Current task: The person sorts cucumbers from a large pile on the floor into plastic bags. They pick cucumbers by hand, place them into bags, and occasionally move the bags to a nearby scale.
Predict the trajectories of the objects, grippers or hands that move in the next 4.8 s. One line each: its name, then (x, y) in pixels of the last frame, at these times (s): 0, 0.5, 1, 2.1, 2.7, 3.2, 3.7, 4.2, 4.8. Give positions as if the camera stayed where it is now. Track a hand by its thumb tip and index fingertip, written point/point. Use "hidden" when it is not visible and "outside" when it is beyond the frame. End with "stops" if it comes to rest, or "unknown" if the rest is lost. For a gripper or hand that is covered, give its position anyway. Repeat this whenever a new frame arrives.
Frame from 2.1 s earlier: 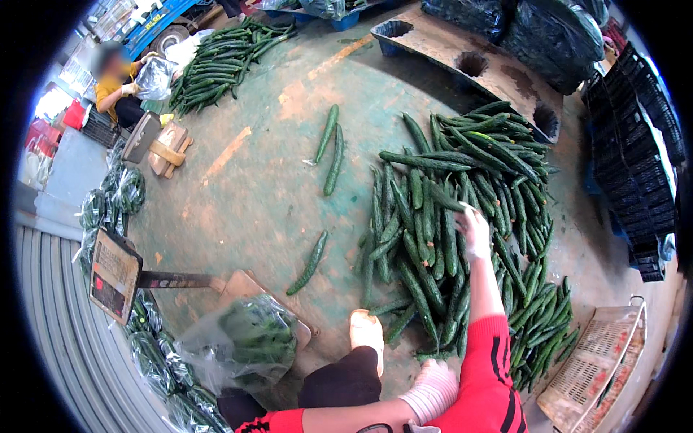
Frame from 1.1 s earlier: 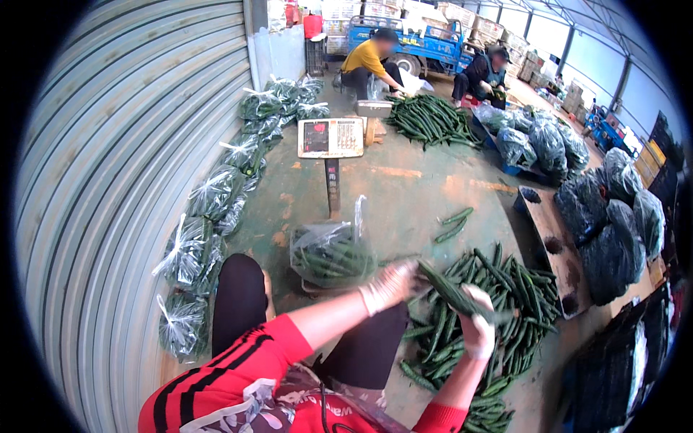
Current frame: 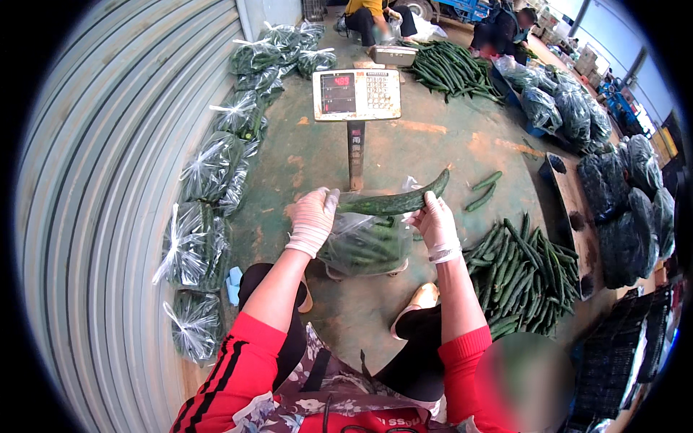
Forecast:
long curved cucumber: (394, 202) (416, 208) (438, 281) (455, 286) (480, 154) (439, 162) (356, 233) (361, 225) hidden
clear plastic bag of cucumbers: (365, 241) (365, 241) (369, 239) (370, 235) (360, 234) (362, 238) (349, 236) (358, 236) (361, 239)
left hand: (336, 192)/(328, 198) (386, 246)/(374, 246) (374, 237)/(370, 211) (344, 255)/(324, 232) (365, 253)/(358, 236) (351, 207)/(346, 211) (321, 218)/(307, 216) (322, 218)/(314, 212) (329, 214)/(320, 210)
right hand: (428, 192)/(419, 195) (433, 193)/(430, 200) (460, 192)/(445, 193) (454, 310)/(458, 306) (449, 198)/(441, 196) (428, 201)/(433, 195) (389, 233)/(378, 224) (380, 213)/(379, 204) (348, 222)/(351, 220)

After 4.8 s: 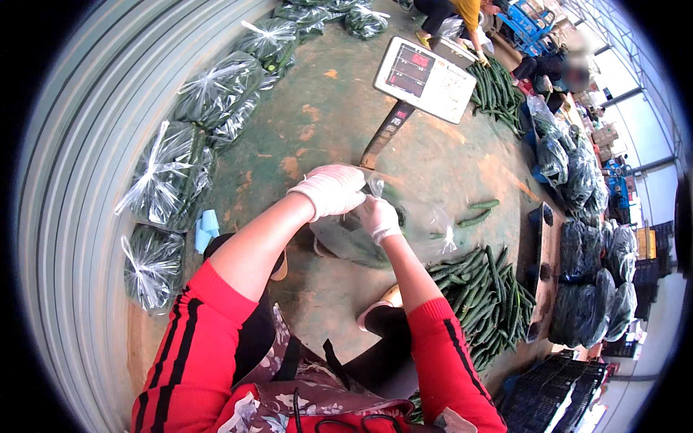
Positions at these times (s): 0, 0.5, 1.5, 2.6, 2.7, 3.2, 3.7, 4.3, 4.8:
clear plastic bag of cucumbers: (366, 225) (363, 226) (384, 229) (365, 221) (352, 219) (362, 216) (371, 219) (359, 223) (362, 217)
left hand: (362, 199)/(350, 190) (356, 191)/(343, 184) (385, 183)/(378, 188) (419, 205)/(410, 211) (414, 183)/(404, 188) (431, 167)/(419, 175) (438, 202)/(425, 212) (346, 207)/(346, 202) (326, 147)/(356, 163)
right hand: (361, 205)/(364, 203) (380, 203)/(384, 199) (449, 233)/(462, 241) (416, 248)/(415, 255) (447, 210)/(438, 224) (473, 189)/(438, 174) (450, 181)/(405, 176) (402, 238)/(398, 234) (402, 268)/(397, 263)

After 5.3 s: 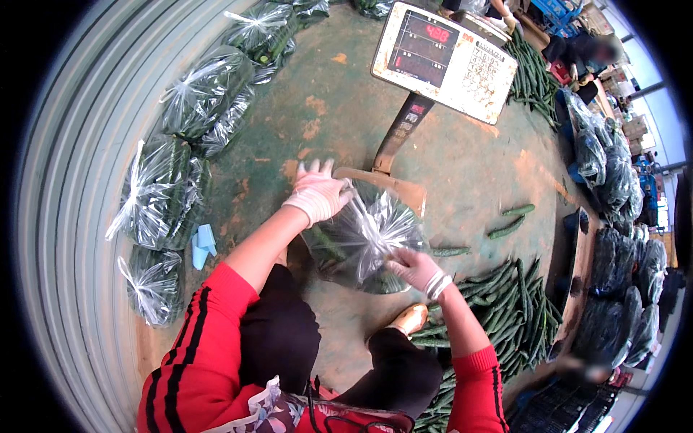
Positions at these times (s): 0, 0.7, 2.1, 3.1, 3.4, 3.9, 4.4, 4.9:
clear plastic bag of cucumbers: (365, 238) (367, 237) (323, 199) (247, 9) (251, 7) (257, 13) (257, 13) hidden
left hand: (362, 198)/(352, 185) (314, 161)/(308, 167) (277, 198)/(288, 196) (262, 51)/(254, 21) (250, 54)/(240, 26) (270, 120)/(264, 99) (253, 218)/(255, 222) (272, 334)/(268, 331)
right hand: (390, 258)/(389, 248) (436, 284)/(444, 268) (371, 221)/(368, 218) (342, 181)/(340, 180) (373, 209)/(373, 201) (394, 316)/(394, 286) (484, 407)/(491, 397) (347, 411)/(344, 409)

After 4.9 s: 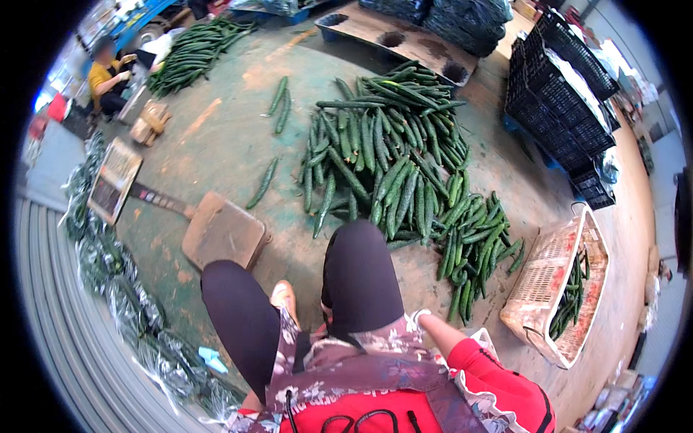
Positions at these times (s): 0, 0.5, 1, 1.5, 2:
left hand: (276, 348)/(278, 350) (268, 348)/(273, 352) (230, 278)/(240, 277) (329, 204)/(333, 199) (362, 208)/(363, 204)
right hand: (390, 322)/(393, 323) (388, 349)/(388, 353) (395, 329)/(393, 332) (396, 397)/(394, 399) (414, 414)/(409, 412)

